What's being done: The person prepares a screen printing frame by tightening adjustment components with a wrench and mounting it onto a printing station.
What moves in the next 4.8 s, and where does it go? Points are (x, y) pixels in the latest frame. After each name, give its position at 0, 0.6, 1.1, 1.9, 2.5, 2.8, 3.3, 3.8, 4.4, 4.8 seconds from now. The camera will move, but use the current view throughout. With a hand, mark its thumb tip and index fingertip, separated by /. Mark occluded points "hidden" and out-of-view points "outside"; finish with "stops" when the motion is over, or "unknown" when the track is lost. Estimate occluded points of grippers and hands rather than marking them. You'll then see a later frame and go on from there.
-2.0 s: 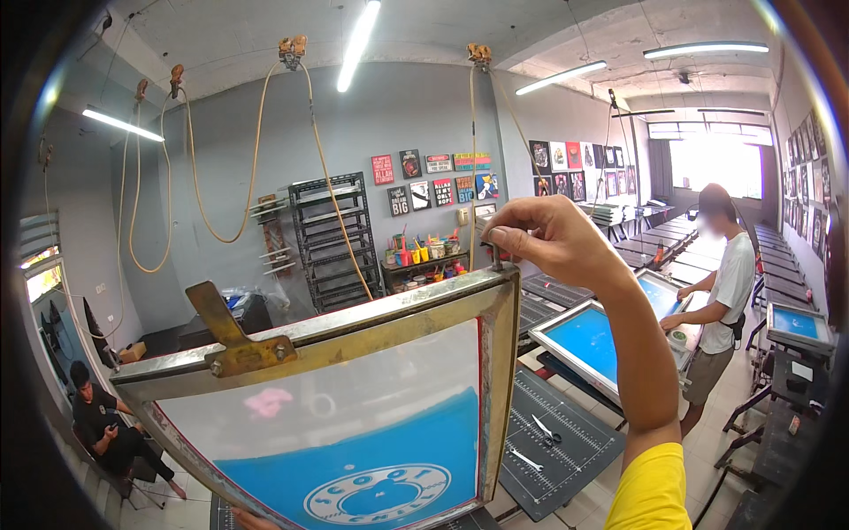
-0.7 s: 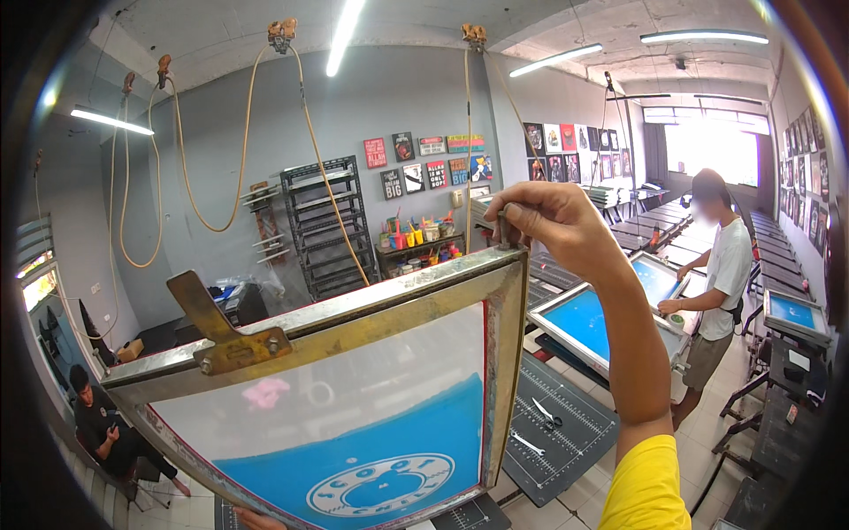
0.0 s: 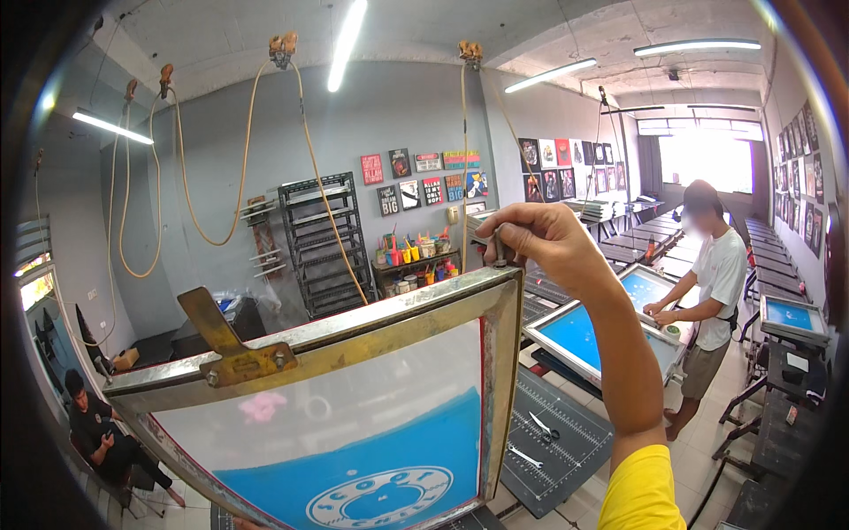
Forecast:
red-edged screen printing frame with blue logo: (340, 432) (340, 430) (332, 425) (378, 482) (375, 486) (372, 489) (374, 475) (373, 474) (387, 481) (367, 466)
small metal bolt: (500, 248) (511, 249) (552, 256) (568, 413) (570, 427) (576, 426) (548, 415) (547, 417) (575, 426) (542, 423)
left hand: (253, 515)/(234, 515) (252, 516)/(235, 515) (242, 510)/(227, 507) (253, 513)/(270, 509) (248, 519)/(269, 510) (235, 517)/(261, 505) (242, 490)/(260, 477) (250, 485)/(265, 476) (247, 517)/(265, 522) (266, 510)/(286, 512)
right hand: (498, 231)/(480, 235) (521, 214)/(503, 230) (575, 242)/(545, 248) (589, 400)/(563, 397) (592, 413)/(565, 409) (590, 416)/(567, 412) (566, 402)/(543, 400) (564, 409)/(541, 407) (584, 413)/(566, 414) (549, 413)/(537, 419)

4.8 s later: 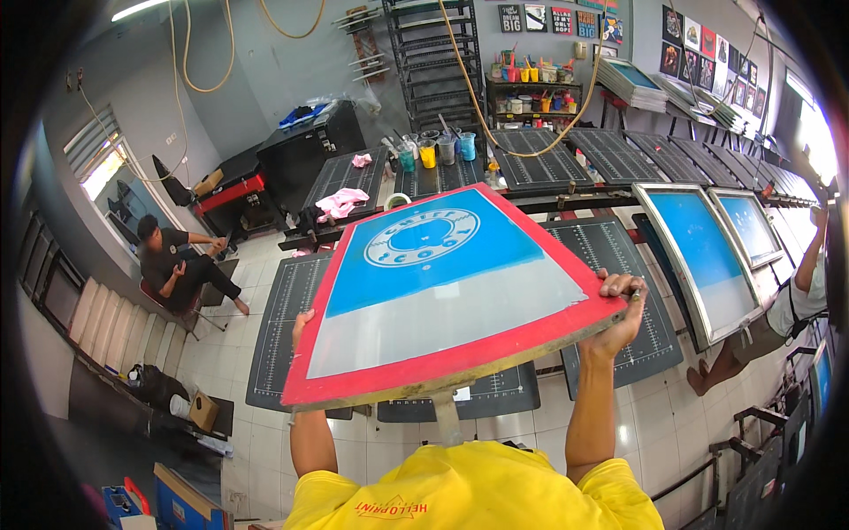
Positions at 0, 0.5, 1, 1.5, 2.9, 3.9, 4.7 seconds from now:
red-edged screen printing frame with blue logo: (430, 276) (438, 283) (441, 296) (440, 301) (445, 296) (445, 296) (438, 301)
small metal bolt: (635, 294) (593, 312) (581, 335) (570, 350) (513, 366) (568, 362) (606, 366)
left hand: (309, 315)/(330, 319) (338, 320)/(360, 316) (353, 331)/(361, 330) (355, 337)/(356, 338) (507, 383)/(508, 369) (465, 369)/(466, 360) (358, 368)/(359, 368)
right hand: (646, 287)/(633, 287) (606, 310)/(595, 306) (589, 334)/(581, 332) (581, 348)/(571, 346) (527, 379)/(523, 372) (568, 369)/(567, 366) (565, 359)/(558, 352)

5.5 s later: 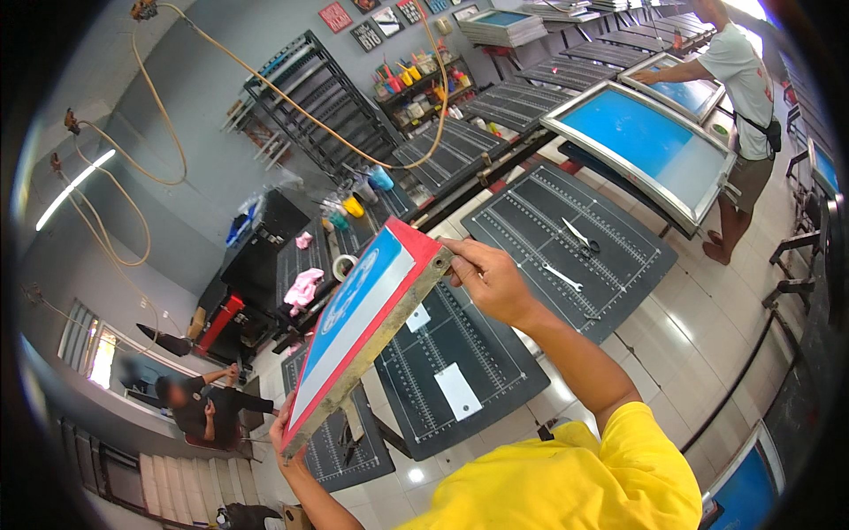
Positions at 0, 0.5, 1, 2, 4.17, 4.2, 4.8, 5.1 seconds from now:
red-edged screen printing frame with blue logo: (352, 325) (329, 329) (341, 332) (425, 338) (441, 323) stops
left hand: (284, 414)/(290, 393) (268, 413)/(279, 395) (275, 421)/(285, 399) (401, 427)/(382, 417) (288, 352)/(293, 357) (284, 353)/(290, 358) (303, 351)/(303, 353) (266, 333)/(273, 335)
right hand: (456, 261)/(441, 242) (406, 250)/(395, 230) (416, 254)/(408, 236) (561, 314)/(554, 310) (345, 398)/(343, 395) stops

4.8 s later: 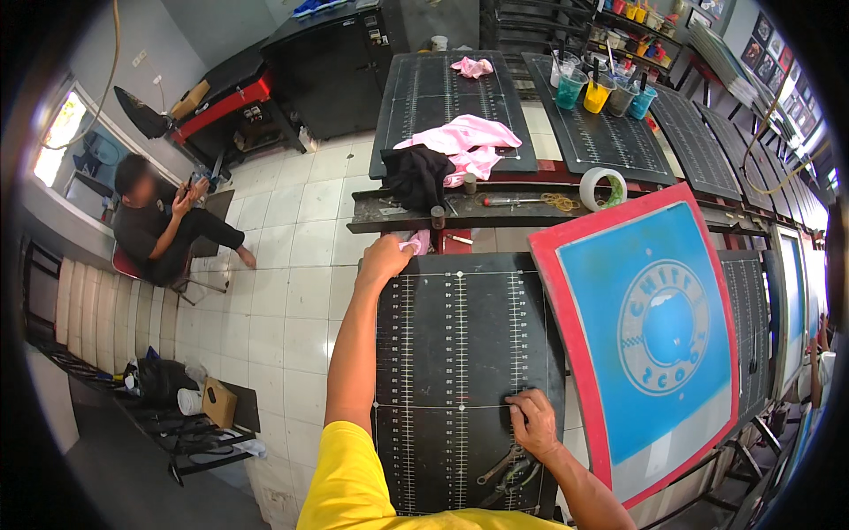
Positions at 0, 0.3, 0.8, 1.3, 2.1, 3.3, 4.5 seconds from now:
pink rag: (417, 242) (399, 211) (457, 141) stops
clear plastic bag of bolts: hidden hidden (416, 244) (416, 242) (399, 239) (482, 472) (480, 490)
left hand: (410, 248)/(399, 246) (377, 192)/(384, 200) (398, 238)/(395, 242) (418, 243)/(411, 243) (388, 223)/(384, 222) (453, 474)/(462, 443) (443, 495)/(461, 484)
right hand: (515, 407)/(511, 401) (516, 407)/(512, 402) (513, 407)/(510, 403) (512, 408)/(509, 404) (513, 406)/(510, 404) (487, 479)/(482, 453) (527, 456)/(526, 456)

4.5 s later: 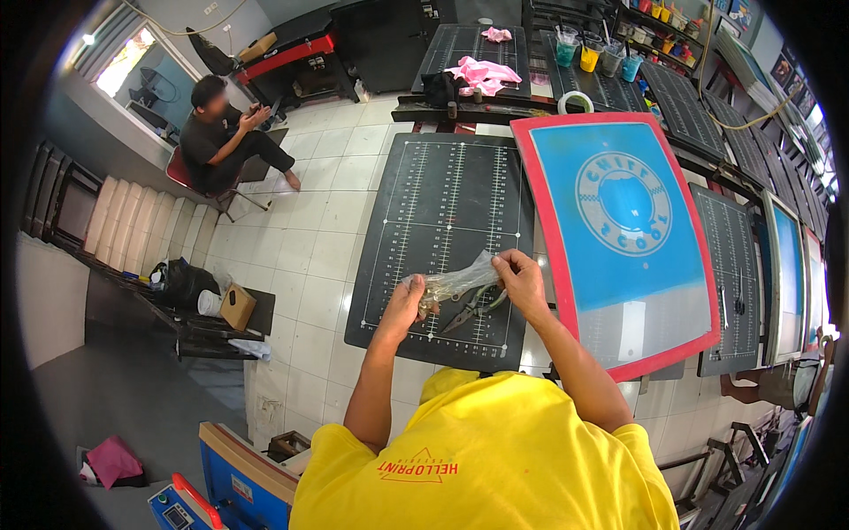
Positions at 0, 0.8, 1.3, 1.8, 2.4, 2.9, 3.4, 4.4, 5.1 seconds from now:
left hand: (419, 274)/(437, 288) (409, 266)/(435, 271) (430, 279)/(443, 284) (426, 282)/(440, 284) (425, 285)/(438, 286) (435, 286)/(451, 287) (429, 280)/(456, 282) (439, 298)/(449, 287) (435, 287)/(450, 286)
right hand: (494, 259)/(495, 267) (490, 269)/(484, 274) (491, 271)/(491, 271) (487, 280)/(478, 282) (484, 290)/(471, 289) (470, 298)/(466, 295) (472, 295)/(474, 293) (480, 276)/(480, 289) (483, 274)/(485, 290)

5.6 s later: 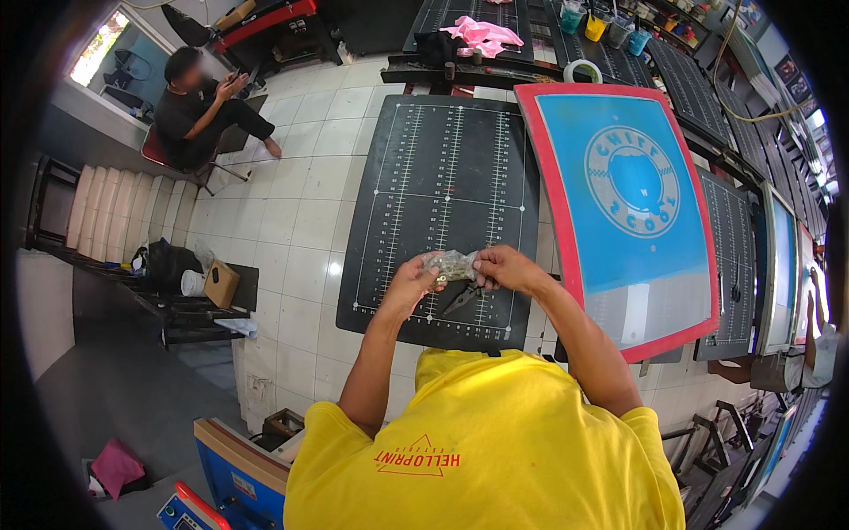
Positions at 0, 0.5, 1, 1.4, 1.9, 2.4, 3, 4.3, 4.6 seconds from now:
clear plastic bag of bolts: (451, 266) (451, 263) (451, 268) (450, 266) (448, 263) (448, 262) (449, 262) (429, 252) (422, 248)
left hand: (439, 268)/(443, 256) (442, 269)/(444, 256) (444, 271)/(443, 254) (444, 269)/(442, 252) (446, 267)/(442, 249) (447, 267)/(442, 249) (443, 264)/(442, 246) (435, 255)/(433, 241) (427, 252)/(426, 239)
right hand: (475, 264)/(472, 274) (468, 268)/(471, 261) (468, 258)/(474, 272) (467, 273)/(461, 275) (468, 271)/(461, 267) (464, 270)/(458, 268) (468, 270)/(456, 264) (436, 263)/(440, 261) (433, 260)/(439, 250)

